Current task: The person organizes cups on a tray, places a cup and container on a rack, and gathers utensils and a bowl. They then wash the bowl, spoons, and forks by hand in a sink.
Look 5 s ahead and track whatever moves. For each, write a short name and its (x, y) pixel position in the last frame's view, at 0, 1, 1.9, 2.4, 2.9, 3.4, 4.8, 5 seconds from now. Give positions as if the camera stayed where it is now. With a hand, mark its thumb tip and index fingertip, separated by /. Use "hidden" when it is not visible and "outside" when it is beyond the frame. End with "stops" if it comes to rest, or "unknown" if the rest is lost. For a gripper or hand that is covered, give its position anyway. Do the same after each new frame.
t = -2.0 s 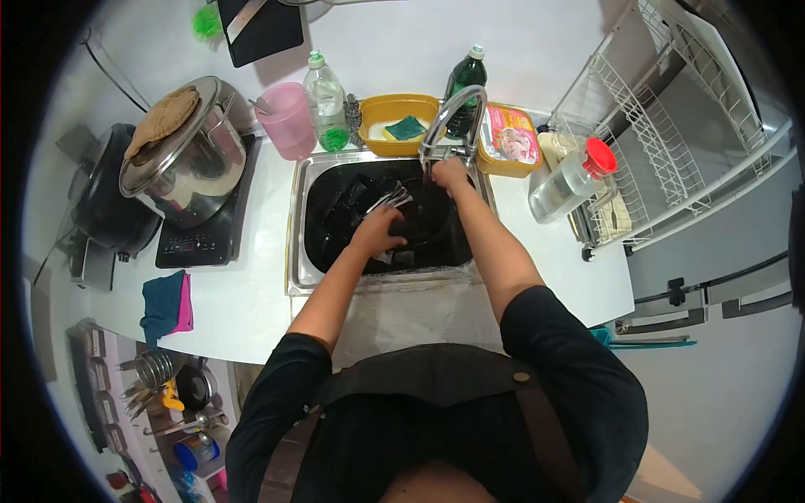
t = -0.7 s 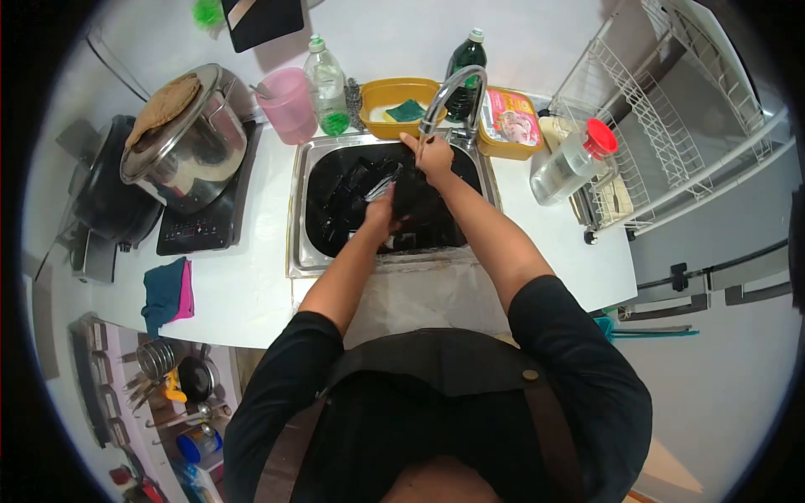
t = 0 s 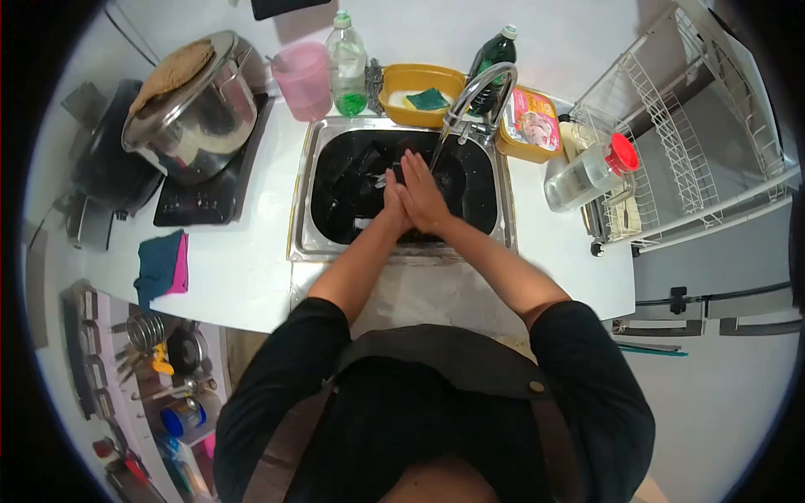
small black cup: (401, 174) hidden (406, 176) (417, 182) (417, 179) (409, 166) (461, 181) (582, 89)
left hand: (397, 169)/(427, 169) (391, 157)/(414, 155) (391, 148)/(415, 152) (404, 146)/(434, 157) (403, 147)/(430, 159) (391, 144)/(409, 148) (430, 178)/(444, 179) (446, 176)/(445, 181)
right hand: (410, 174)/(411, 157) (382, 185)/(395, 148) (406, 181)/(419, 177) (409, 163)/(412, 161) (411, 164)/(415, 159) (418, 179)/(423, 175) (488, 183)/(456, 167) (610, 118)/(594, 85)

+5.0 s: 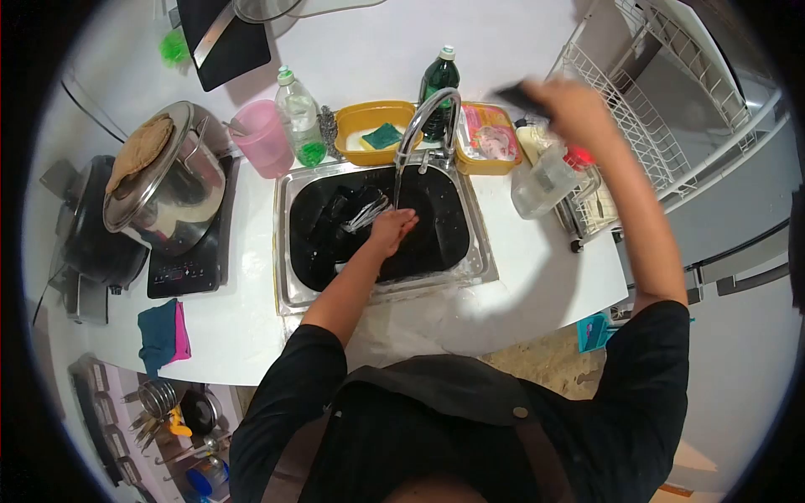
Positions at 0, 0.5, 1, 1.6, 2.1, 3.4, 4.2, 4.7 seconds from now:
small black cup: (522, 98) (616, 84) (611, 84) (604, 83) stops
bunch of metal spoons and forks: (366, 214) (366, 213) (377, 207) (401, 220) (398, 213) (374, 206) (402, 232) (389, 223)
left hand: (412, 210)/(412, 214) (356, 226)/(351, 220) (372, 219)/(363, 212) (414, 238)/(418, 235) (358, 213)/(361, 205) (336, 207)/(364, 193) (373, 193)/(384, 190) (376, 183)/(379, 187)
right hand: (557, 119)/(535, 90) (612, 66)/(612, 76) (403, 195)/(405, 195) (379, 204)/(385, 214) (365, 202)/(374, 206) (356, 196)/(361, 174) (366, 178)/(370, 173) (377, 183)/(380, 184)

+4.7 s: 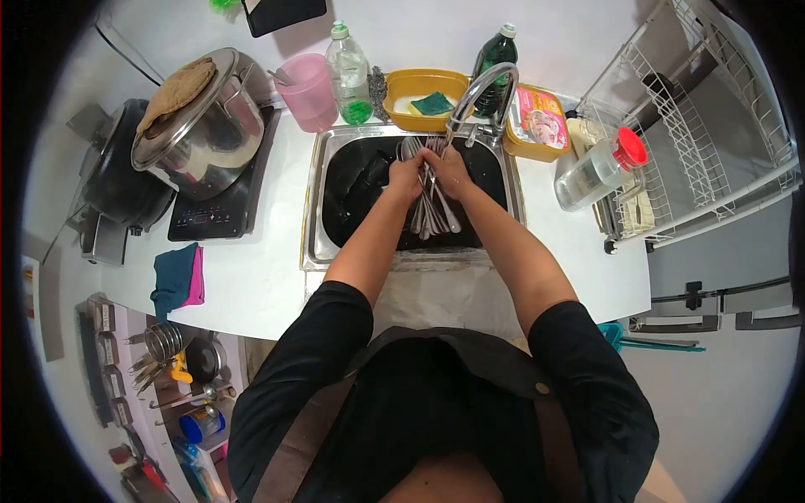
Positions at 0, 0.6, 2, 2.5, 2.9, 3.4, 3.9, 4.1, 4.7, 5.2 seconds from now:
bunch of metal spoons and forks: (429, 191) (426, 198) (429, 185) (428, 190) (439, 187) (416, 187) (406, 192) (404, 193) (414, 189) (412, 188)
left hand: (421, 150)/(423, 153) (413, 155)/(421, 159) (417, 145)/(429, 162) (420, 151)/(430, 165) (405, 141)/(444, 154) (425, 164)/(427, 162) (419, 182)/(420, 180) (418, 184)/(419, 185) (425, 175)/(426, 177) (423, 178)/(416, 175)
right hand: (423, 149)/(425, 150) (422, 162)/(418, 156) (429, 142)/(432, 146) (428, 148)/(435, 155) (420, 136)/(428, 130) (427, 151)/(433, 151) (430, 164)/(433, 167) (430, 168)/(433, 173) (432, 161)/(438, 163) (452, 145)/(454, 146)

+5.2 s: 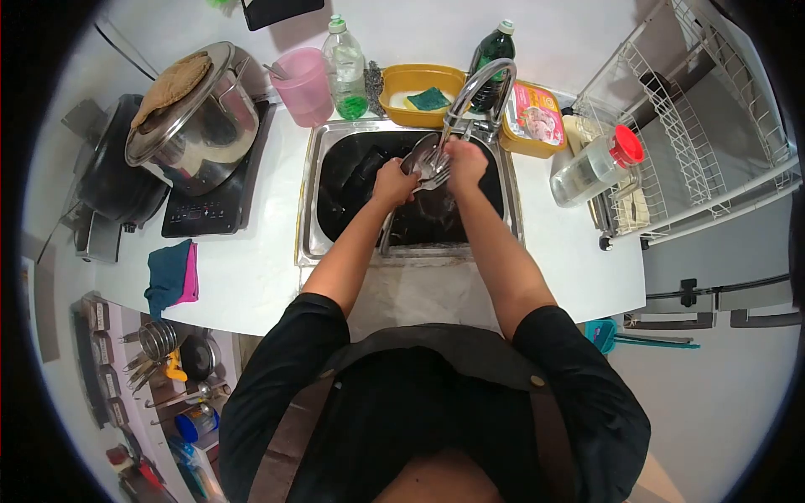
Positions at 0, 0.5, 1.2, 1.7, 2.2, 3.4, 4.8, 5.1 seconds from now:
bunch of metal spoons and forks: (407, 184) (412, 185) (400, 186) (429, 179) (425, 179) (448, 171) (439, 177) (438, 177)
left hand: (419, 173)/(411, 170) (428, 172)/(422, 172) (402, 155)/(403, 157) (427, 151)/(434, 156) (420, 163)/(419, 167) (422, 139)/(433, 135) (424, 175)/(424, 175) (420, 171)/(423, 174)
right hand: (448, 140)/(450, 141) (433, 148)/(436, 144) (437, 117)/(437, 118) (429, 140)/(438, 133) (420, 147)/(429, 147) (464, 119)/(464, 118) (430, 142)/(434, 147) (434, 136)/(432, 136)

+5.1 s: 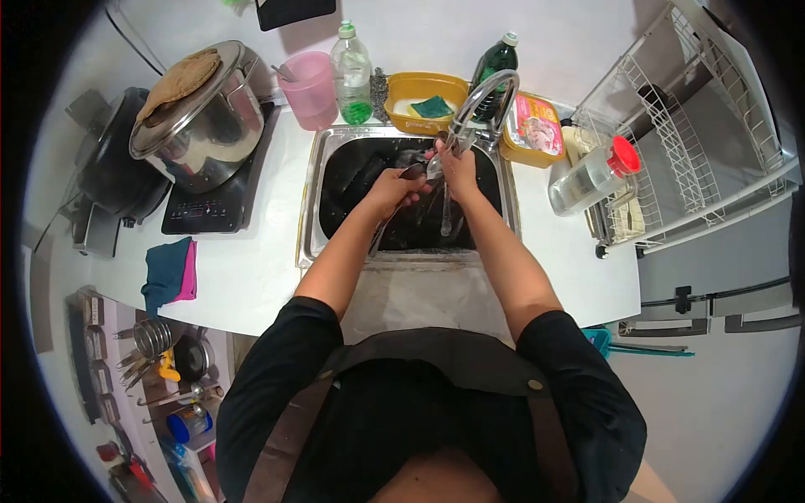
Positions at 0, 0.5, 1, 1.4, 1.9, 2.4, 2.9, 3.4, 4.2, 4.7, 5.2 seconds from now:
bunch of metal spoons and forks: (440, 184) (431, 163) (439, 174) (449, 174) (456, 178) (439, 175) (446, 191) (444, 182) (443, 178) (448, 183) (453, 188)
left hand: (424, 177)/(425, 180) (409, 120)/(439, 148) (425, 144)/(430, 141) (423, 132)/(443, 153) (423, 146)/(429, 151) (403, 143)/(435, 141) (426, 146)/(421, 145) (398, 138)/(419, 130) (421, 133)/(428, 140) (412, 148)/(435, 137) (433, 142)/(429, 135)
right hand: (437, 143)/(435, 143) (422, 147)/(442, 125) (434, 146)/(449, 135) (443, 150)/(454, 136) (432, 142)/(442, 135) (411, 149)/(438, 145) (428, 152)/(432, 148) (418, 148)/(428, 141) (425, 138)/(433, 134) (406, 128)/(422, 136) (434, 149)/(444, 147)

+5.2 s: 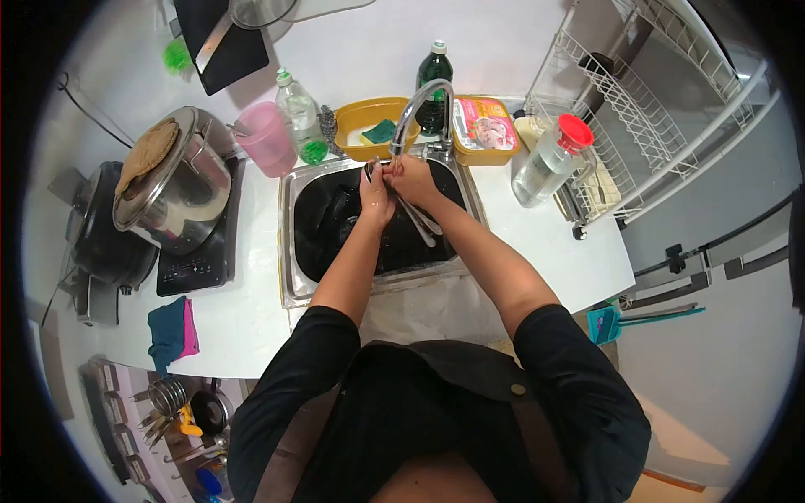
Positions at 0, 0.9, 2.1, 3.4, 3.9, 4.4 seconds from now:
bunch of metal spoons and forks: (407, 206) (445, 209) (574, 206) hidden (561, 165) (561, 165)
clear pitcher with red lid: (551, 163) (551, 163) (551, 163) (528, 180) (499, 234) (501, 232)
left hand: (383, 167)/(380, 160) (417, 196)/(416, 197) (409, 238)/(413, 232) (373, 245)/(371, 224) (460, 217)/(458, 181) (449, 208)/(449, 185)
right hand: (385, 173)/(395, 169) (476, 215)/(478, 211) (581, 169)/(585, 170) (548, 149)/(554, 135) (478, 204)/(477, 186) (480, 205)/(478, 188)

